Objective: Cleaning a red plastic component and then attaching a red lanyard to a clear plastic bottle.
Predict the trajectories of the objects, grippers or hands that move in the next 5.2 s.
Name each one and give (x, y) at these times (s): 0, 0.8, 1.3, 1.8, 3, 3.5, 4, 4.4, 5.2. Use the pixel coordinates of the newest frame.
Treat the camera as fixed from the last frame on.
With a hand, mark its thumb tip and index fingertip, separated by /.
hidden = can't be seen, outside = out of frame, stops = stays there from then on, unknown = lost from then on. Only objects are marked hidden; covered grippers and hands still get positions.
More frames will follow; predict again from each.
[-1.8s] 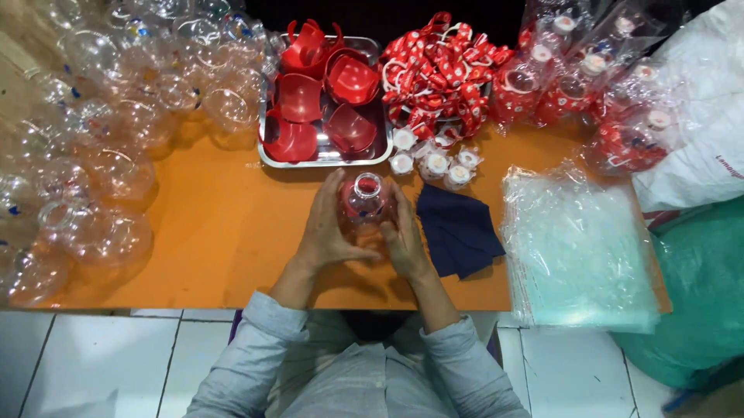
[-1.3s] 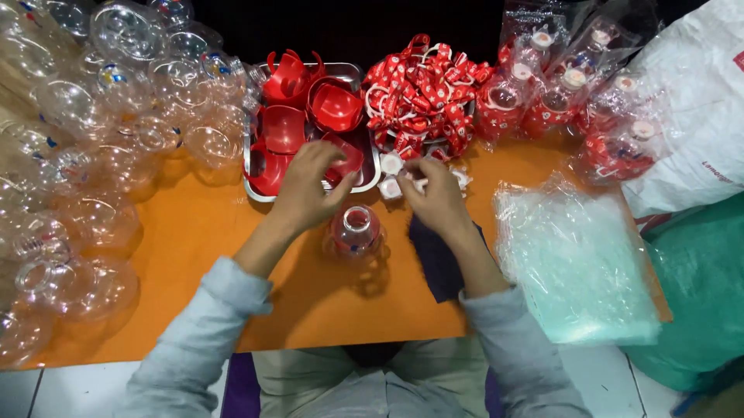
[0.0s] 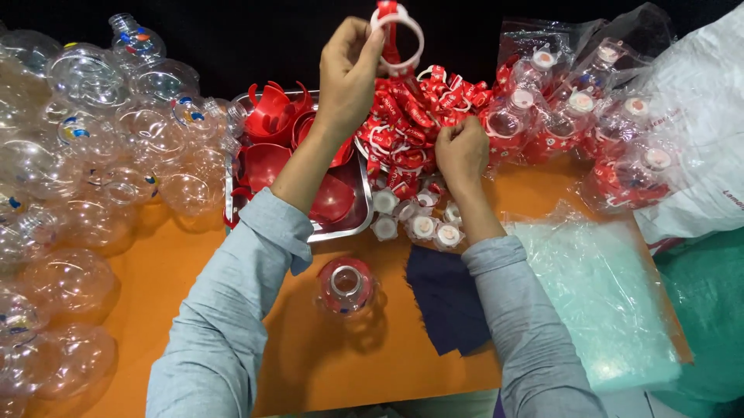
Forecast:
red printed lanyard with white rings: (396, 56) (487, 321) (416, 372) (376, 385) (355, 371) (356, 362) (372, 357) (359, 360) (358, 355)
left hand: (379, 33)/(383, 48) (481, 258)/(471, 235) (400, 363)/(392, 358) (396, 412)/(394, 367) (377, 383)/(374, 355) (371, 371)/(369, 345) (354, 361)/(351, 340) (351, 365)/(349, 343) (323, 360)/(334, 338)
right hand: (453, 131)/(452, 137) (537, 276)/(504, 262) (461, 330)/(466, 341) (408, 378)/(399, 365) (396, 387)/(392, 365) (399, 353)/(393, 334) (437, 333)/(426, 323) (415, 343)/(430, 305) (395, 339)/(395, 326)

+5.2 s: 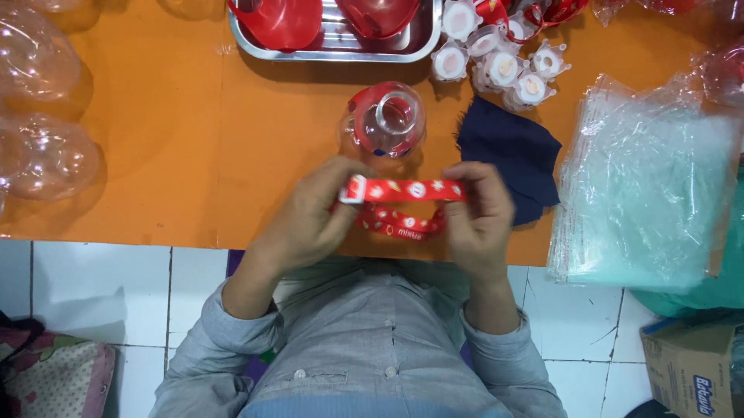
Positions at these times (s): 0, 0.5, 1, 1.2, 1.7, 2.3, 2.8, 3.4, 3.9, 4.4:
red printed lanyard with white rings: (401, 203) (397, 187) (405, 185) (402, 181) (417, 186) (412, 198) (379, 188) (349, 177) (339, 178) (329, 175)
left hand: (359, 200)/(376, 178) (279, 148)/(283, 148) (315, 169)/(321, 165) (299, 159)/(314, 153) (320, 201)/(311, 191) (399, 209)/(406, 190) (302, 176)/(305, 198) (257, 145)/(268, 160) (239, 135)/(252, 147) (231, 136)/(245, 148)
right hand: (448, 193)/(451, 179) (518, 191)/(533, 173) (516, 180)/(529, 163) (508, 176)/(522, 162) (525, 162)/(528, 155) (426, 192)/(424, 181) (460, 162)/(456, 152) (423, 184)/(423, 175) (412, 194)/(408, 180) (419, 183)/(418, 176)

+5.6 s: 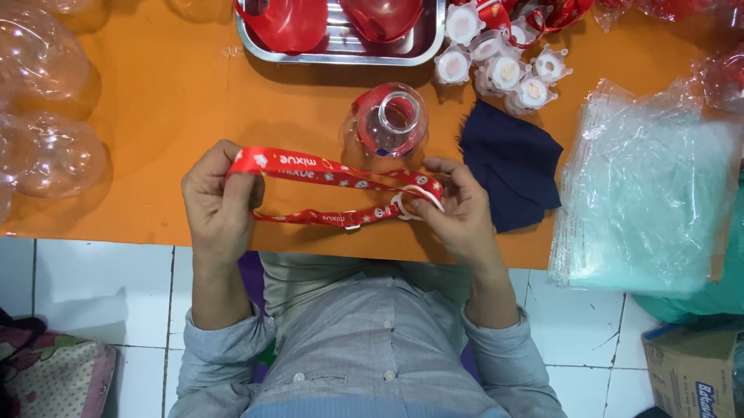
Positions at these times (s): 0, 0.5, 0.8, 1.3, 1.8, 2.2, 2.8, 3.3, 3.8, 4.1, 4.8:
red printed lanyard with white rings: (335, 186) (321, 189) (310, 186) (323, 186) (334, 192) (344, 190) (362, 215) (342, 203) (321, 179) (342, 185) (371, 204)
left hand: (251, 158)/(261, 179) (226, 170)/(255, 193) (187, 151)/(211, 176) (217, 160)/(235, 167) (236, 181)/(257, 173) (251, 186)/(267, 175) (281, 256)/(284, 241) (232, 202)/(239, 199) (204, 149)/(214, 185) (228, 146)/(235, 183) (295, 199)/(284, 149)
right hand: (411, 205)/(427, 162) (412, 198)/(418, 181) (400, 211)/(402, 206) (438, 184)/(429, 204) (450, 186)/(439, 202) (465, 190)/(446, 185) (461, 191)/(462, 173) (443, 207)/(451, 163) (424, 212)/(426, 203) (439, 214)/(432, 208) (419, 215)/(422, 202)

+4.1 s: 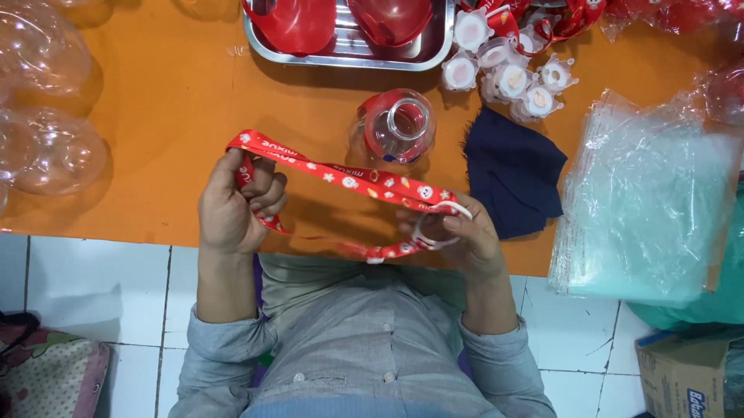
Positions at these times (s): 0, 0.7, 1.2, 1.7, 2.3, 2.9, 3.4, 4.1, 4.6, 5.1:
red printed lanyard with white rings: (346, 189) (376, 209) (373, 212) (375, 216) (381, 220) (382, 225) (382, 227) (373, 229) (374, 225) (376, 222)
left hand: (232, 147)/(239, 185) (299, 202)/(290, 152) (407, 226)/(413, 217) (400, 224)/(401, 226) (392, 219)/(404, 221) (391, 210)/(408, 209) (389, 216)/(408, 213) (394, 244)/(395, 233) (402, 231)/(400, 219) (408, 231)/(404, 219)
right hand: (443, 220)/(436, 214) (424, 222)/(427, 209) (415, 228)/(419, 215) (409, 232)/(409, 226) (404, 234)/(406, 232) (413, 235)/(400, 191) (433, 226)/(398, 215) (404, 236)/(400, 236) (420, 235)/(411, 222) (406, 248)/(424, 218)

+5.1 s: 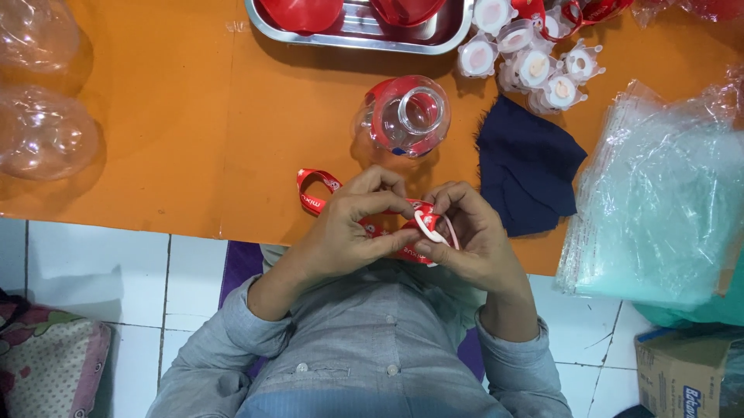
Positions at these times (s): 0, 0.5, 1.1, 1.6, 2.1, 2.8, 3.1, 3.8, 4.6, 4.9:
red printed lanyard with white rings: (384, 221) (383, 215) (384, 219) (387, 217) (390, 209) (387, 206) (388, 206) (385, 197) (388, 194) (399, 192)
left hand: (418, 233)/(414, 220) (402, 214)/(411, 220) (412, 234)/(413, 226) (407, 233)/(413, 229) (409, 218)/(418, 223) (432, 226)/(433, 212) (433, 217)/(430, 210) (432, 208)/(430, 208) (433, 207)/(441, 197) (436, 198)/(429, 189)
right hand: (414, 249)/(434, 218) (422, 236)/(428, 207) (420, 239)/(423, 213) (425, 234)/(432, 228) (423, 235)/(442, 193) (452, 204)/(445, 192) (445, 201)/(445, 192) (448, 197)/(444, 211) (444, 198)/(441, 217) (457, 186)/(450, 200)

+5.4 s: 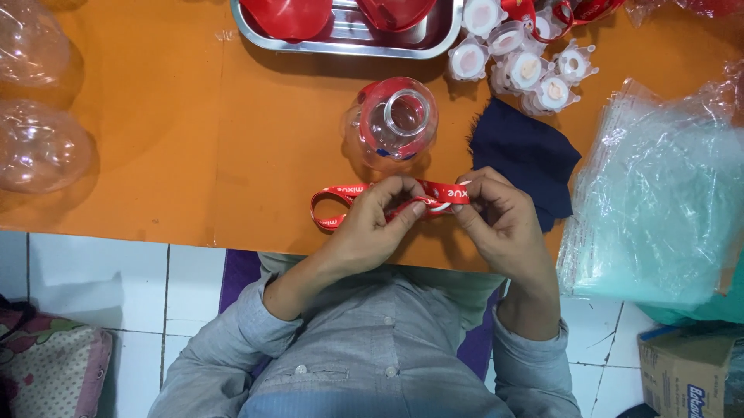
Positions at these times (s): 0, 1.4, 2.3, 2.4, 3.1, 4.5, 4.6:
red printed lanyard with white rings: (398, 202) (408, 201) (430, 213) (443, 212) (510, 215) (428, 204) (426, 207)
left hand: (424, 204)/(428, 199) (430, 210)/(432, 200) (440, 220)/(447, 198) (441, 223)/(437, 214) (405, 219)/(402, 193) (281, 179)/(274, 136) (284, 177)/(284, 147)
right hand: (449, 201)/(450, 210) (452, 197)/(453, 207) (467, 229)/(481, 220) (484, 219)/(497, 216) (607, 213)/(623, 210) (581, 214)/(590, 196) (581, 215)/(589, 193)

